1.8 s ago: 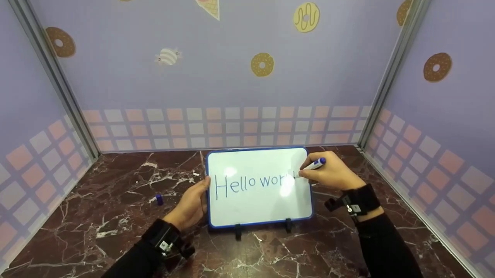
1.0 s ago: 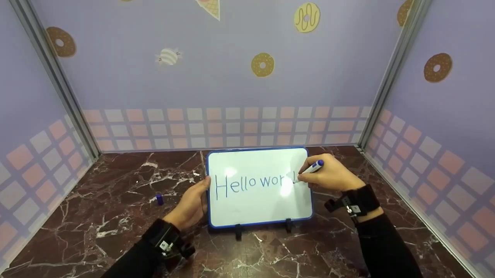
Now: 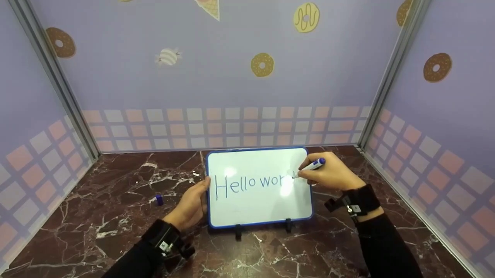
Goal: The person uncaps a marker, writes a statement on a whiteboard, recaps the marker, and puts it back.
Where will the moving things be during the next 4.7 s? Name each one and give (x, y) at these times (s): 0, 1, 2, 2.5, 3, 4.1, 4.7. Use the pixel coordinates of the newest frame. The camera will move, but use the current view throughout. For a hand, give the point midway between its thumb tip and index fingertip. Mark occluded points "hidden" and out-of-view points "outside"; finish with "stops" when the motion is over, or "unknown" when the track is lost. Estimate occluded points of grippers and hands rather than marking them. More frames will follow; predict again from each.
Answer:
right hand: (295, 170) (298, 173) (300, 173) (304, 166) (305, 164) (303, 167) (303, 169)

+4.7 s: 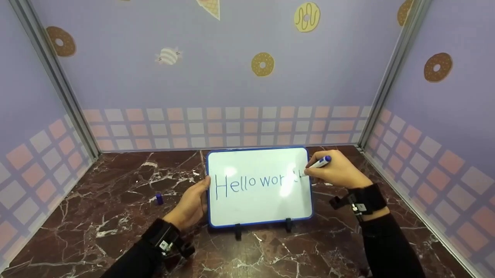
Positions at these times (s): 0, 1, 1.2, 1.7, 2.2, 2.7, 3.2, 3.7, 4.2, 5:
white marker with blue end: (319, 164) (318, 165) (318, 165) (320, 165) (317, 167) (318, 167) (318, 167) (317, 164) (311, 164) (300, 167)
left hand: (213, 174) (214, 174) (213, 174) (213, 174) (213, 174) (213, 174) (213, 174) (212, 175) (195, 169) (160, 182)
right hand: (303, 169) (303, 171) (303, 171) (304, 172) (303, 174) (304, 173) (303, 173) (301, 170) (294, 167) (286, 169)

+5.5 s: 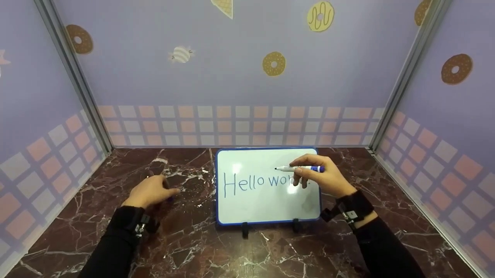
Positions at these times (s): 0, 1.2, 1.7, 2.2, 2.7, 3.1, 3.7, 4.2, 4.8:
white marker with blue end: (300, 169) (292, 172) (289, 175) (287, 176) (282, 179) (279, 183) (276, 185) (275, 186) (272, 185)
blue marker cap: hidden hidden (201, 166) (226, 181) (234, 184) (240, 185) stops
left hand: (173, 188) (181, 168) (206, 166) (228, 178) (237, 183) (241, 185) (244, 188) stops
right hand: (291, 166) (288, 170) (285, 173) (285, 175) (282, 179) (280, 182) (277, 184) (273, 186) (269, 183)

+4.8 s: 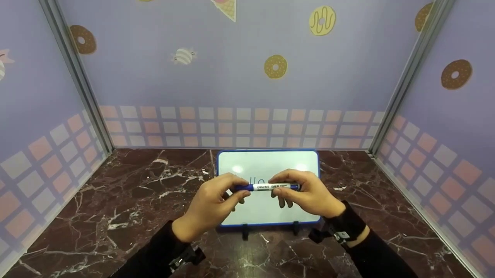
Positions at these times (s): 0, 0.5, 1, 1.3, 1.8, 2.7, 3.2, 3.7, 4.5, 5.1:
white marker with blue end: (273, 187) (271, 189) (269, 189) (267, 187) (276, 178) (323, 147) (335, 154) (334, 164) (336, 179) hidden
blue marker cap: (244, 188) (244, 190) (243, 190) (243, 188) (254, 175) (307, 138) (321, 144) (323, 159) (325, 172) hidden
left hand: (247, 188) (247, 189) (247, 190) (246, 189) (235, 178) (194, 154) (181, 154) (174, 161) (175, 172) unknown
right hand: (270, 185) (269, 188) (267, 188) (264, 187) (275, 177) (323, 149) (335, 154) (336, 165) (336, 180) unknown

